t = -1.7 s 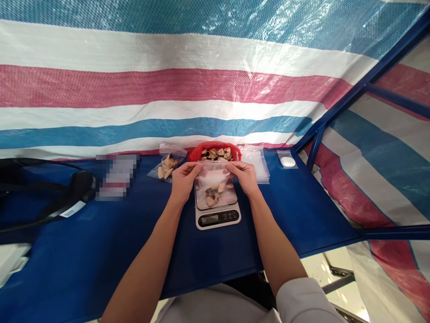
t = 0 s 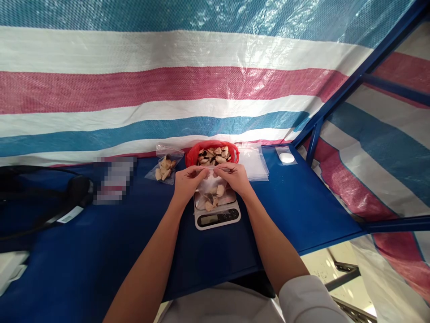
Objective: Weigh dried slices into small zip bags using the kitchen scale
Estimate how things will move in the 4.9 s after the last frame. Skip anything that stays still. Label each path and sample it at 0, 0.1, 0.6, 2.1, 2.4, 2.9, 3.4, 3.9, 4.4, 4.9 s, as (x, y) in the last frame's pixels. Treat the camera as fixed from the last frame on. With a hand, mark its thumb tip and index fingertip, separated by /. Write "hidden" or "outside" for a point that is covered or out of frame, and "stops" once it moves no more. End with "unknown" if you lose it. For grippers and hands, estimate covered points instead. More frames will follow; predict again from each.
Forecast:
clear zip bag of dried slices: (212, 190) (211, 190) (211, 190) (211, 188) (202, 185) (176, 171) (173, 169) (172, 164) stops
left hand: (209, 170)/(208, 171) (210, 171)/(209, 170) (209, 171)/(208, 170) (203, 168)/(204, 170) (180, 162)/(184, 162) (164, 168)/(168, 161) (156, 168)/(157, 158) (155, 168)/(157, 158) (155, 168)/(157, 158) (169, 172)/(173, 163)
right hand: (214, 170)/(213, 173) (214, 171)/(212, 173) (217, 170)/(214, 172) (217, 168)/(216, 170) (203, 167)/(202, 165) (178, 155)/(175, 155) (179, 155)/(177, 145) (166, 176)/(164, 167) (166, 173)/(163, 165) (205, 178)/(197, 171)

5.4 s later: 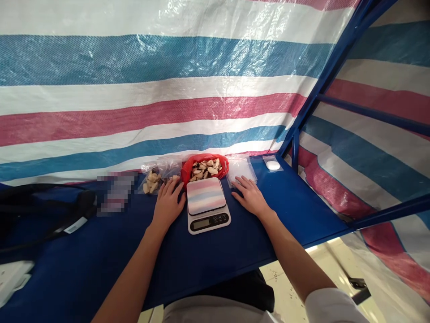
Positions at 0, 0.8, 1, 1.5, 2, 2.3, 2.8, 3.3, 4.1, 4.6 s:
small clear zip bag: hidden hidden hidden hidden hidden (238, 172) (238, 171) (239, 173) (237, 173) (216, 181)
left hand: (184, 193)/(187, 182) (184, 196)/(186, 185) (184, 195)/(185, 185) (184, 195)/(185, 185) (184, 194)/(184, 185) (181, 190)/(183, 182) (181, 189)/(184, 182) (181, 190)/(183, 183) (182, 186)/(184, 180) (205, 175)/(207, 168)
right hand: (234, 192)/(231, 183) (235, 180)/(234, 173) (235, 181)/(234, 176) (237, 179)/(234, 178) (237, 178)/(234, 176) (239, 172)/(238, 171) (237, 172)/(237, 173) (232, 185)/(231, 177) (238, 173)/(238, 173) (229, 175)/(225, 175)

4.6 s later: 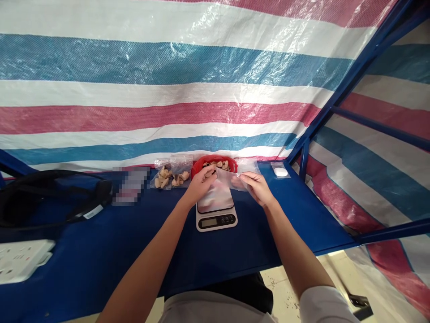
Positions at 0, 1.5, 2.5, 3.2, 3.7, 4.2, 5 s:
small clear zip bag: (226, 181) (207, 188) (196, 189) (200, 189) (206, 184) (204, 183) (191, 172)
left hand: (217, 175)/(218, 168) (202, 170)/(202, 171) (205, 174)/(204, 181) (203, 178)/(201, 173) (212, 185)/(206, 167) (210, 185)/(206, 167) (202, 167)/(196, 158)
right hand: (240, 176)/(236, 176) (214, 170)/(211, 164) (205, 177)/(204, 175) (212, 176)/(211, 177) (213, 175)/(211, 175) (204, 179)/(202, 181) (222, 164)/(218, 163)

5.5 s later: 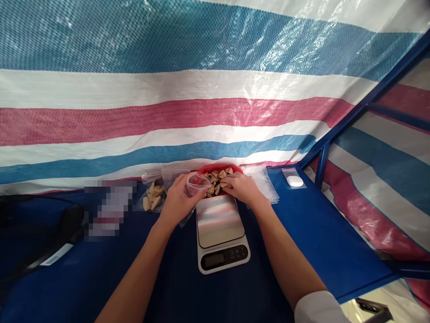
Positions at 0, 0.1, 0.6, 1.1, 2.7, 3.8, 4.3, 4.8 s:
small clear zip bag: (193, 193) (193, 194) (195, 198) (198, 204) (182, 198) (193, 203) (186, 198) (182, 196)
dried slice: hidden hidden (223, 183) (209, 191) hidden hidden hidden hidden
dried slice: hidden hidden hidden hidden (211, 183) (203, 188) hidden hidden
left hand: (206, 187)/(201, 174) (206, 188)/(201, 175) (208, 193)/(204, 180) (216, 203)/(213, 182) (197, 189)/(194, 176) (211, 199)/(211, 183) (201, 192)/(198, 176) (197, 190)/(194, 176)
right hand: (224, 186)/(220, 183) (224, 186)/(220, 183) (221, 183)/(217, 181) (210, 193)/(204, 198) (210, 183)/(207, 178) (206, 193)/(199, 191) (217, 181)/(211, 176) (212, 182)/(207, 176)

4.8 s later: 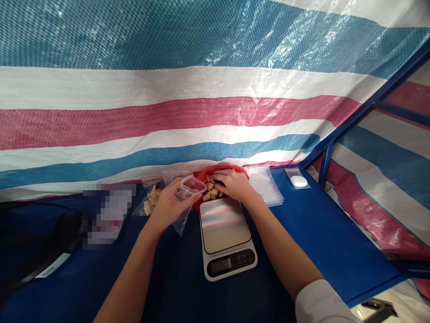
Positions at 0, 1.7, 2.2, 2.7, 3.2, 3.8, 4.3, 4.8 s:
small clear zip bag: (186, 200) (197, 206) (195, 202) (196, 202) (196, 203) (199, 204) (200, 207) (203, 209)
dried slice: hidden hidden hidden hidden (226, 182) (218, 183) (207, 193) hidden
left hand: (202, 193)/(198, 178) (216, 202)/(214, 181) (210, 196)/(204, 176) (210, 198)/(205, 178) (211, 198)/(206, 178) (214, 200)/(210, 179) (216, 202)/(214, 181) (216, 200)/(213, 177)

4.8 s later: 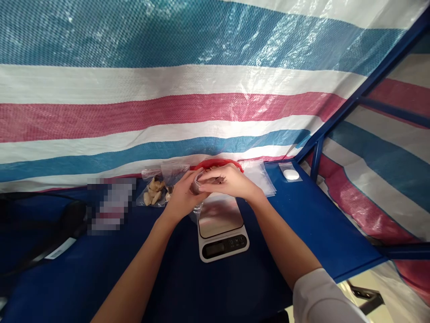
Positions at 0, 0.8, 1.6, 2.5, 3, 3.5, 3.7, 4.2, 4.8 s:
small clear zip bag: (198, 197) (224, 204) (220, 203) (220, 203) (220, 203) (220, 203) (222, 204) stops
left hand: (210, 189)/(207, 169) (213, 213)/(211, 193) (188, 222)/(186, 205) unknown
right hand: (201, 188)/(199, 185) (242, 200)/(238, 197) (254, 209)/(250, 197) unknown

